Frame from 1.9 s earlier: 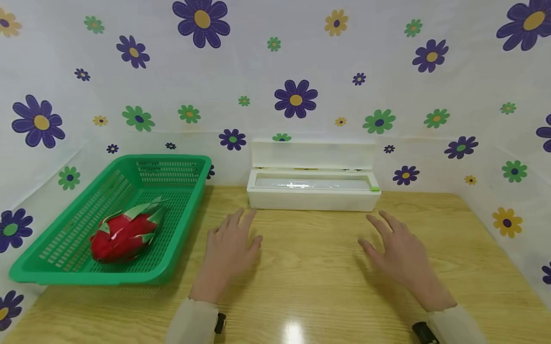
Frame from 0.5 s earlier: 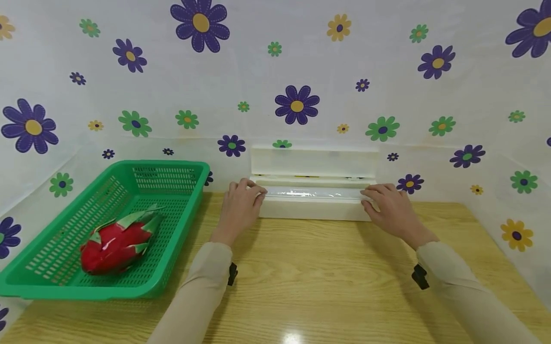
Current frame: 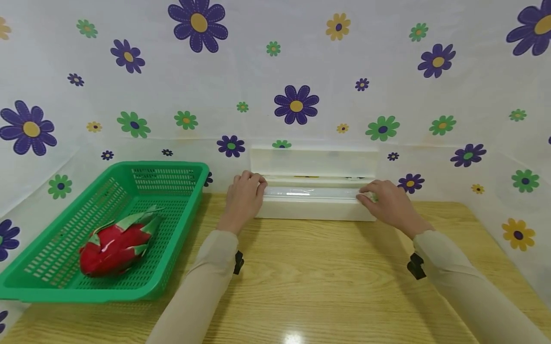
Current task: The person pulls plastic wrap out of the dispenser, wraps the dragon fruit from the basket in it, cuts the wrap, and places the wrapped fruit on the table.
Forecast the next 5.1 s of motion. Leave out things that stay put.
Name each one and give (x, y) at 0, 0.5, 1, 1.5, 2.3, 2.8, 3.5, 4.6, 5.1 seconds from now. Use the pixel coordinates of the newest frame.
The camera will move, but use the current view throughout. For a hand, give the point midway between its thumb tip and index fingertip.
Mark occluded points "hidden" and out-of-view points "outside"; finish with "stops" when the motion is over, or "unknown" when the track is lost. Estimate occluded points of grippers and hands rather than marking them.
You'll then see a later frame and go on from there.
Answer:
left hand: (258, 183) (258, 179) (257, 179) (261, 184) (258, 180) (256, 179) (255, 176) (255, 172) (253, 170)
right hand: (345, 194) (351, 186) (351, 181) (350, 187) (354, 183) (356, 180) (359, 178) (362, 175) (364, 173)

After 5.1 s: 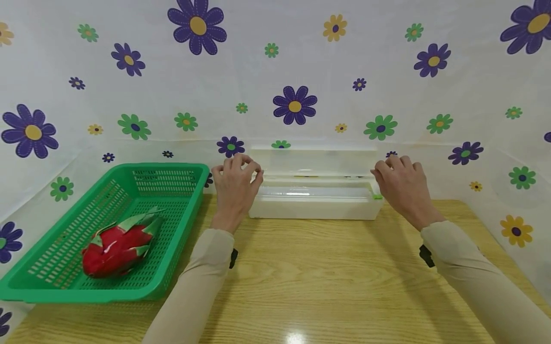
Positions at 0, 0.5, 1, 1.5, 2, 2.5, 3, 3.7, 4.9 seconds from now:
clear plastic wrap: (314, 184) (315, 184) (315, 183) (315, 182) (315, 182) (315, 180) (315, 179) (315, 177) (316, 172)
left hand: (253, 171) (252, 170) (252, 169) (251, 168) (250, 168) (248, 166) (247, 164) (246, 161) (245, 154)
right hand: (362, 172) (363, 170) (364, 169) (365, 168) (366, 167) (366, 165) (368, 163) (370, 161) (373, 156)

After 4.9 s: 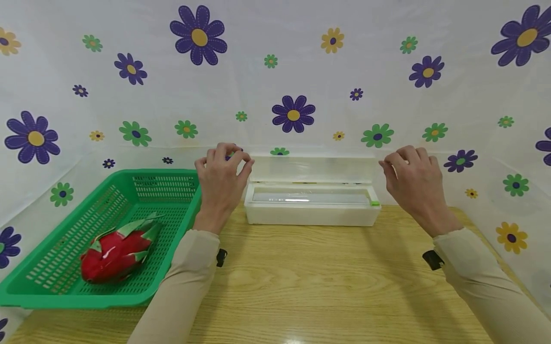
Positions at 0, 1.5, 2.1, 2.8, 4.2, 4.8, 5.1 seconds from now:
clear plastic wrap: (314, 180) (314, 176) (315, 173) (315, 171) (315, 166) stops
left hand: (244, 161) (242, 153) (242, 146) (240, 143) (239, 130) (239, 127) (238, 126)
right hand: (370, 164) (372, 154) (374, 150) (374, 145) (375, 127) (377, 123) (378, 122)

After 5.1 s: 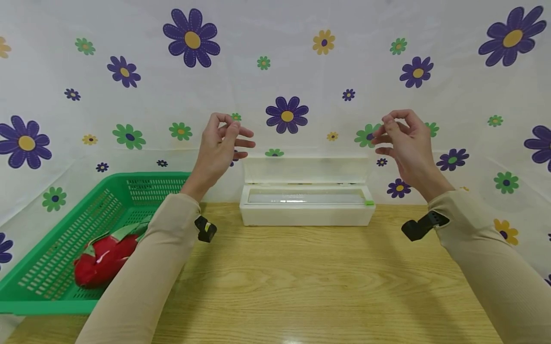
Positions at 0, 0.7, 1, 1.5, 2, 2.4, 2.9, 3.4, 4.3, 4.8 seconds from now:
clear plastic wrap: (308, 162) (308, 160) (308, 159) (309, 157) (309, 156) (309, 154) (309, 153) (310, 150) (311, 146) (311, 145)
left hand: (232, 127) (231, 123) (231, 121) (229, 118) (229, 117) (228, 117) (228, 114) (227, 109) (225, 102) (224, 99)
right hand: (370, 122) (372, 117) (372, 115) (373, 111) (374, 109) (375, 108) (376, 105) (379, 102) (385, 95) (387, 92)

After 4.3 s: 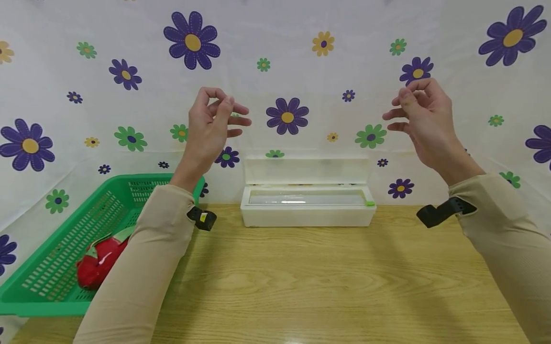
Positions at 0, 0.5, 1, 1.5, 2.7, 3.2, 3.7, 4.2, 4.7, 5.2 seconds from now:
left hand: (225, 104) (224, 101) (223, 99) (221, 96) (217, 90) (216, 88) (214, 86) (211, 85) (208, 95) (206, 118)
right hand: (385, 96) (387, 93) (388, 90) (391, 86) (396, 82) (400, 78) (401, 78) (404, 76) (413, 88) (414, 113)

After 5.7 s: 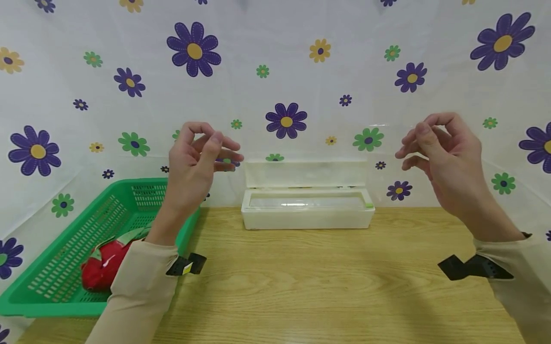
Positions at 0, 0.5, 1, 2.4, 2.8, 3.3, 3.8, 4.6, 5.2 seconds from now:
clear plastic wrap: (314, 165) (314, 180) (312, 195) (315, 233) (316, 241) (318, 257) (317, 270) stops
left hand: (214, 138) (225, 155) (231, 172) (246, 230) (250, 261) (252, 299) (248, 319) (251, 312) (249, 309)
right hand: (400, 131) (392, 153) (378, 166) (375, 223) (377, 241) (371, 280) (367, 311) (364, 310) (375, 303)

